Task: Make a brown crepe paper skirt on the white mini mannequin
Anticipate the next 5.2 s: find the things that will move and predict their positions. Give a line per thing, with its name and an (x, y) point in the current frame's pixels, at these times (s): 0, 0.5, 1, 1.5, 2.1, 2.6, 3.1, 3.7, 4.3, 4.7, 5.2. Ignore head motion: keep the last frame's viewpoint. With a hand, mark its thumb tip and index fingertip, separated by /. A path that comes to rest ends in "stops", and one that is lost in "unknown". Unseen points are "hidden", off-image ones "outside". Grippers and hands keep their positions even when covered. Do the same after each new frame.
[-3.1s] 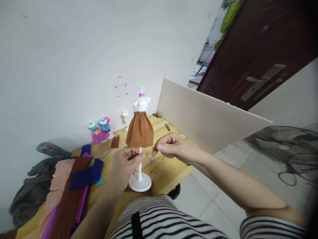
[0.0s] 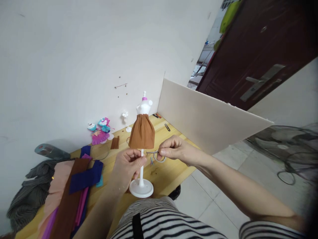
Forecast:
left hand: (146, 157)/(143, 160) (146, 157)/(141, 157) (144, 156)/(140, 156) (145, 156)/(140, 158) (146, 157)/(141, 157) (147, 157)/(142, 158) (147, 157)/(142, 157) (147, 157)/(142, 158) (145, 156)/(139, 160) (143, 154)/(137, 158) (143, 152)/(139, 155)
right hand: (158, 154)/(159, 161) (162, 154)/(159, 162) (161, 151)/(158, 160) (157, 150)/(154, 161) (158, 151)/(157, 161) (157, 150)/(158, 161) (158, 151)/(158, 161) (158, 152)/(159, 162) (158, 153)/(160, 163) (157, 159)/(161, 164) (164, 151)/(165, 160)

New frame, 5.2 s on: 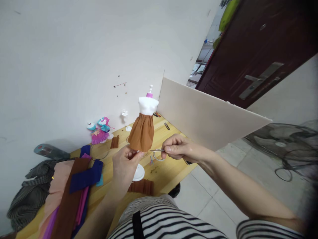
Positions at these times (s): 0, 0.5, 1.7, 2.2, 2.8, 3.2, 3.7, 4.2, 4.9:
white mini mannequin with brown paper skirt: (142, 137) (144, 138) (141, 138) (135, 140) (126, 139) (127, 139) (130, 139) (131, 139) (132, 139)
blue-handled thread snips: (162, 150) (161, 152) (154, 154) (147, 156) (140, 161) (140, 157) (142, 153) (143, 152) (146, 153)
left hand: (143, 151)/(139, 154) (144, 152)/(141, 154) (140, 153)/(137, 154) (134, 155)/(132, 158) (129, 154)/(125, 158) (129, 153)/(125, 156) (134, 154)/(129, 156) stops
right hand: (165, 149)/(165, 159) (162, 151)/(162, 161) (155, 153)/(155, 163) (147, 155)/(149, 165) (139, 162)/(142, 169) (140, 157)/(143, 165) (141, 152)/(145, 162) (142, 151)/(145, 161) (145, 153)/(149, 162)

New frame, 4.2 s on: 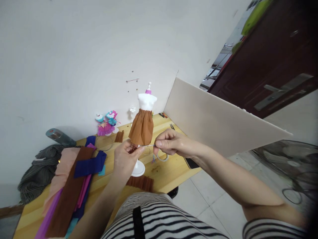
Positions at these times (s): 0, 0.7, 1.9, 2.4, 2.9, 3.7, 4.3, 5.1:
right hand: (154, 144)/(156, 154) (158, 146)/(159, 155) (160, 144)/(161, 154) (160, 145)/(161, 154) (164, 147)/(163, 155) (155, 147)/(153, 157) (151, 144)/(150, 152) (151, 143)/(152, 152)

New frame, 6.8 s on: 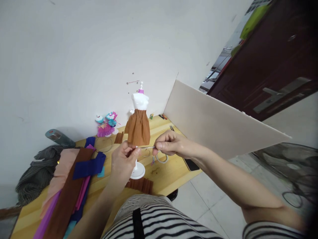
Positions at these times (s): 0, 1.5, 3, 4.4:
white mini mannequin with brown paper skirt: (138, 133) (136, 130) (103, 135) (106, 141)
blue-handled thread snips: (154, 147) (148, 152) (148, 153) (130, 156)
left hand: (140, 149)/(137, 150) (133, 145)/(130, 148) (108, 146)/(109, 147) (110, 152)/(114, 153)
right hand: (156, 146)/(155, 155) (149, 149)/(147, 160) (145, 152)/(148, 159) (120, 159)/(122, 159)

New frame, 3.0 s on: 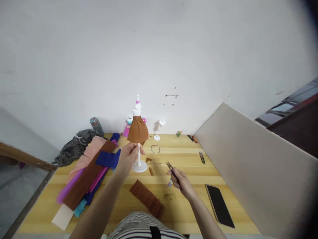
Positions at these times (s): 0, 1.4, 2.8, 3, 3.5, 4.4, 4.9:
white mini mannequin with brown paper skirt: (138, 134) (139, 141) (153, 147) (155, 147) (157, 146) (167, 143) (167, 143)
blue-handled thread snips: (172, 170) (156, 164) (182, 155) (176, 155) (193, 163) (185, 165) (188, 163)
left hand: (141, 146)/(140, 148) (141, 153)/(143, 154) (158, 160)/(162, 163) (158, 161)/(164, 164) (161, 158)/(166, 165) (167, 156)/(172, 163) (170, 153)/(172, 160)
right hand: (169, 167)/(169, 175) (147, 163)/(147, 163) (179, 158)/(176, 145) (177, 158)/(175, 144) (187, 167)/(180, 156) (185, 165)/(188, 178) (188, 164)/(191, 176)

